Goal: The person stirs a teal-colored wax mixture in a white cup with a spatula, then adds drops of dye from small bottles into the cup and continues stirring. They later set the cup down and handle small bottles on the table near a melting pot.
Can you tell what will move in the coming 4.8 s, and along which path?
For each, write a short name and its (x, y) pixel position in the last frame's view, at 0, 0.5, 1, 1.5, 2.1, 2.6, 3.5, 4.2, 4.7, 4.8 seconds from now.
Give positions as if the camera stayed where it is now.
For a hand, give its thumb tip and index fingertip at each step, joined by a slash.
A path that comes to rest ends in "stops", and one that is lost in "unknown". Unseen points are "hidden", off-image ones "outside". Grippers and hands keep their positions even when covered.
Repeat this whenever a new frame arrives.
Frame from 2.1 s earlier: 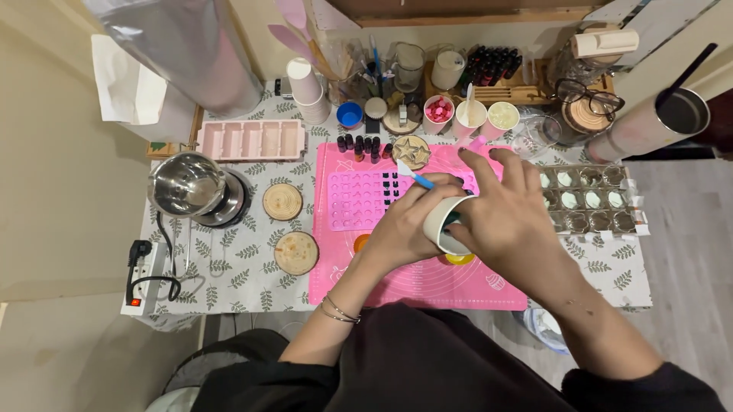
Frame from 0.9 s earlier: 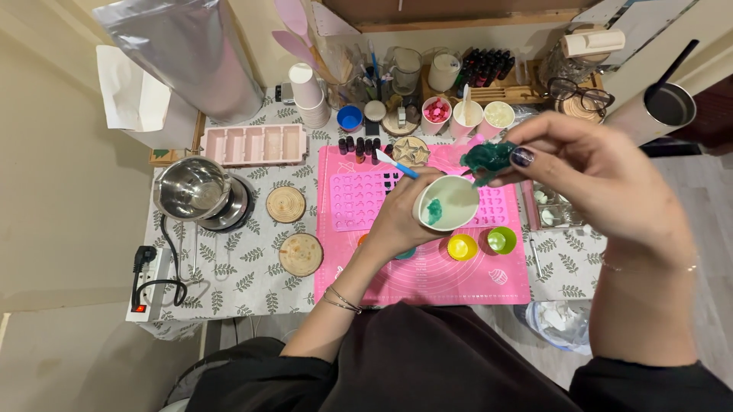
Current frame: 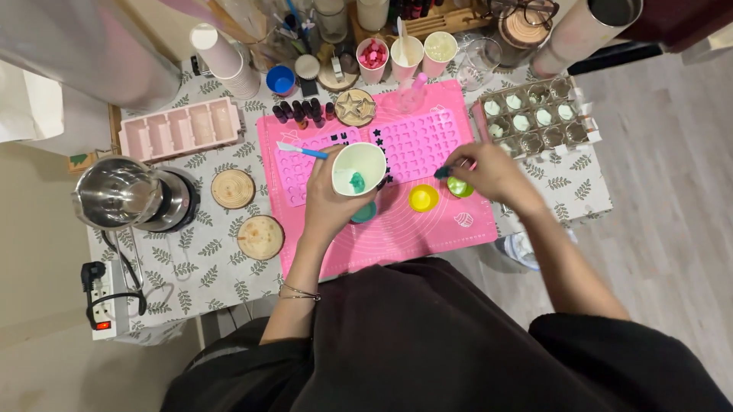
white paper cup: (359, 171) (360, 167) (353, 164) (354, 166) (373, 183) (362, 177) (338, 182) (335, 159) stops
blue-handled spatula: (306, 151) (304, 149) (296, 148) (297, 147) (320, 160) (295, 170) (274, 177) (258, 161) (267, 163) (264, 160)
large teal wax chunk: (443, 172) (422, 201) (425, 203) (405, 194) (398, 199) (392, 204) stops
small teal wax piece: (357, 181) (359, 177) (354, 175) (353, 176) (366, 185) (354, 171) (331, 164) (314, 151) (317, 155) (317, 156)
left hand: (375, 189)/(352, 152) (378, 185)/(355, 149) (372, 182)/(347, 146) (373, 185)/(347, 147) (387, 201)/(369, 160) (378, 179)/(345, 147) (350, 172)/(322, 152) (343, 164)/(308, 138) stops
right hand: (453, 173)/(449, 165) (429, 200)/(430, 197) (435, 203)/(438, 199) (415, 193)/(416, 192) (389, 188)/(374, 173) (373, 174)/(363, 163) (333, 235)/(329, 187) (314, 211)/(326, 159) stops

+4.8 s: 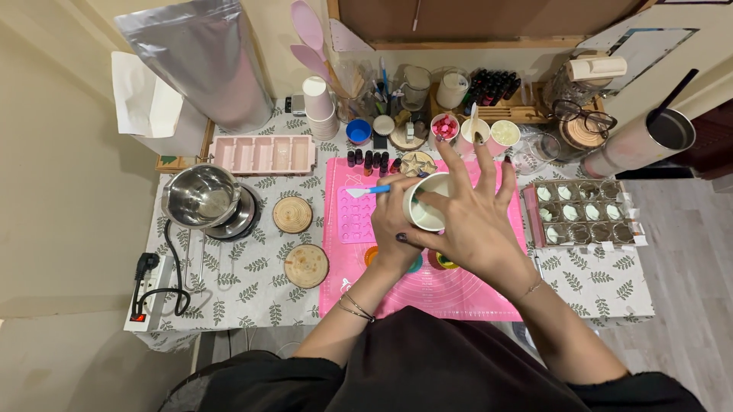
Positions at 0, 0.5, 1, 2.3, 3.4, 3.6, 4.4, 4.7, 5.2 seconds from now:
white paper cup: (428, 203) (427, 203) (430, 203) (445, 204) (437, 207) (437, 205) (442, 206) (436, 212) (437, 214)
blue-handled spatula: (372, 190) (372, 185) (375, 179) (389, 172) (388, 180) (384, 178) (383, 183) (386, 188) (391, 191)
small teal wax piece: (419, 197) (418, 201) hidden (437, 202) (431, 205) (430, 198) (430, 200) (428, 205) (434, 205)
left hand: (435, 204)/(417, 181) (450, 217)/(418, 182) (454, 221)/(424, 180) (455, 220)/(437, 186) (460, 224)/(432, 185) (453, 210)/(430, 179) (450, 205)/(429, 181) (453, 214)/(429, 187) (449, 207)/(430, 185)
right hand: (409, 242)/(422, 201) (423, 242)/(415, 187) (447, 206)/(427, 190) (442, 239)/(443, 192) (438, 245)/(436, 197) (437, 251)/(435, 202) (438, 259)/(440, 196) (429, 255)/(440, 202) (433, 254)/(442, 199)

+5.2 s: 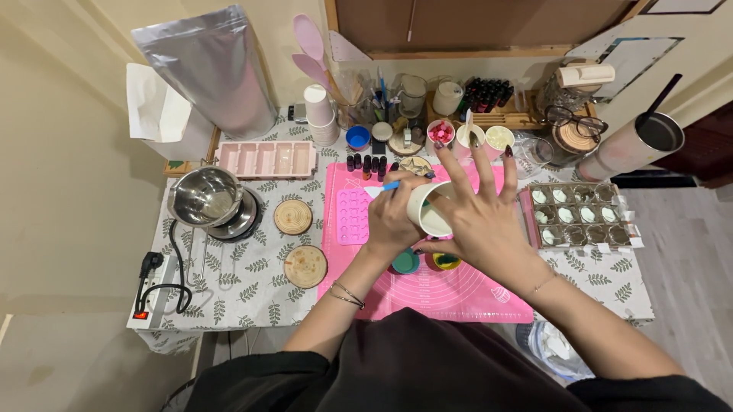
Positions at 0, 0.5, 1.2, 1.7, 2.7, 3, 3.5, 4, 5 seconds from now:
white paper cup: (431, 209) (443, 209) (444, 209) (438, 212) (421, 212) (414, 213) (354, 196) (369, 202) (416, 194)
blue-handled spatula: (386, 188) (388, 188) (389, 190) (395, 197) (369, 199) (362, 200) (304, 198) (322, 200) (372, 188)
large teal wax chunk: (446, 259) (446, 259) (446, 259) (446, 259) (446, 259) (446, 259) (446, 259) (472, 231) (486, 176)
small teal wax piece: (427, 200) (433, 200) (436, 205) (443, 228) (451, 254) hidden hidden hidden hidden
yellow silicone cup: (446, 260) (446, 260) (446, 260) (446, 260) (446, 260) (446, 260) (446, 260) (472, 231) (486, 175)
left hand: (442, 203)/(424, 181) (447, 203)/(430, 178) (446, 202)/(431, 179) (447, 204)/(433, 182) (430, 223)/(412, 193) (425, 227)/(406, 195) (379, 207)/(341, 183) (389, 212)/(359, 188) (428, 201)/(408, 177)
right hand: (427, 249)/(435, 196) (439, 264)/(447, 198) (443, 243)/(440, 202) (436, 216)/(445, 211) (456, 256)/(454, 250) (464, 259)/(465, 250) (463, 262)/(466, 262) (490, 233)/(486, 233) (508, 181)/(516, 178)

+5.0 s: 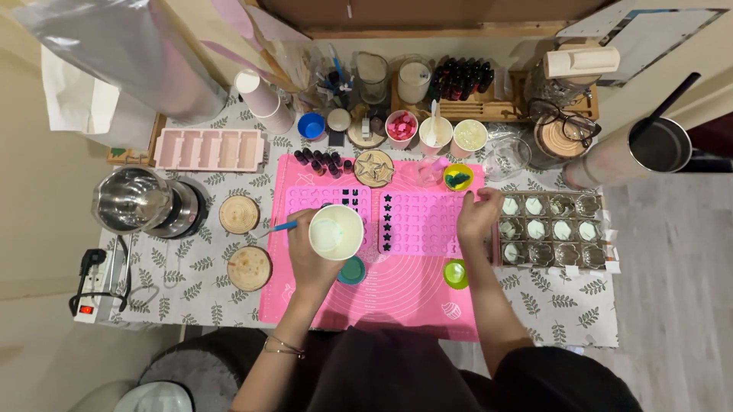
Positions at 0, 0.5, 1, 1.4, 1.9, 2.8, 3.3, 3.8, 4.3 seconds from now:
white paper cup: (336, 232) (353, 246) (257, 301) (364, 307) (341, 307) (346, 308) (280, 278) (226, 224) (252, 206)
blue-handled spatula: (279, 228) (294, 236) (197, 326) (302, 306) (282, 315) (268, 316) (202, 250) (259, 193) (297, 184)
left hand: (352, 238)/(323, 214) (371, 263)/(337, 230) (283, 311)/(247, 299) (367, 363)/(349, 304) (357, 360)/(333, 304) (344, 380)/(323, 313) (253, 322)/(240, 258) (184, 250)/(181, 210) (224, 221)/(209, 189)
right hand: (471, 193)/(481, 191) (409, 242)/(406, 235) (392, 272)/(387, 274) (365, 300)/(350, 291) (433, 263)/(413, 269) (371, 285)/(358, 274) (296, 271)/(287, 267) (272, 221)/(259, 216) (306, 218)/(300, 200)

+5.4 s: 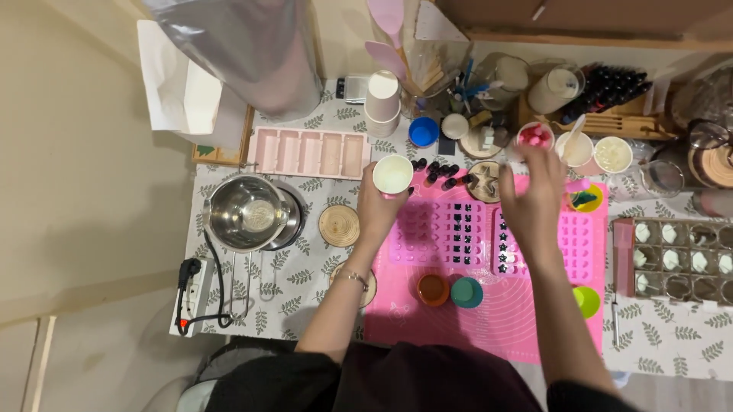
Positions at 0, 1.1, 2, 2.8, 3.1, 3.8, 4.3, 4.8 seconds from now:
white paper cup: (393, 176) (391, 134) (401, 134) stops
lime green silicone cup: (586, 302) (586, 302) (583, 304) (439, 118) (426, 124) stops
left hand: (407, 190)/(380, 163) (413, 144)/(382, 123) (406, 223)/(399, 207) (376, 256)/(368, 232) (346, 248)/(336, 226) (405, 299)/(408, 285) (444, 379)/(450, 356) (511, 408)/(514, 379)
right hand: (504, 168)/(514, 148) (537, 246)/(546, 224) (594, 313)/(593, 320) (460, 127)/(454, 134) (441, 128)/(445, 130) (436, 289)/(421, 283) (478, 336)/(460, 326) (540, 398)/(522, 382)

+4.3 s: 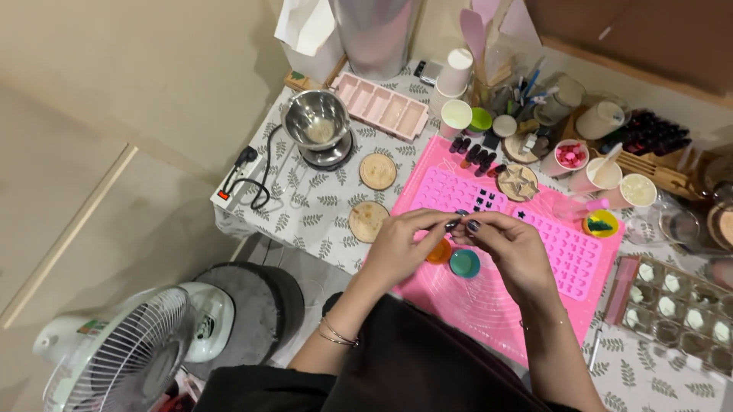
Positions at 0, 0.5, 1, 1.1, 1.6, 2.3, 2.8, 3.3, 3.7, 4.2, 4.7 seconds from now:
left hand: (443, 225)/(453, 213) (484, 278)/(494, 264) (482, 270)/(477, 270) (460, 256)/(457, 262) (416, 274)/(415, 277) (429, 287)/(431, 290) (430, 266)/(431, 264) (413, 245)/(414, 247) (399, 257)/(404, 260) (413, 243)/(415, 262) (425, 252)/(422, 260)
right hand: (477, 224)/(465, 216) (509, 288)/(499, 273) (578, 298)/(566, 292) (561, 291)/(553, 283) (493, 280)/(494, 277) (497, 276)/(493, 276) (492, 271)/(492, 268) (470, 254)/(472, 250) (500, 279)/(505, 274) (521, 301)/(526, 295) (533, 304)/(527, 301)

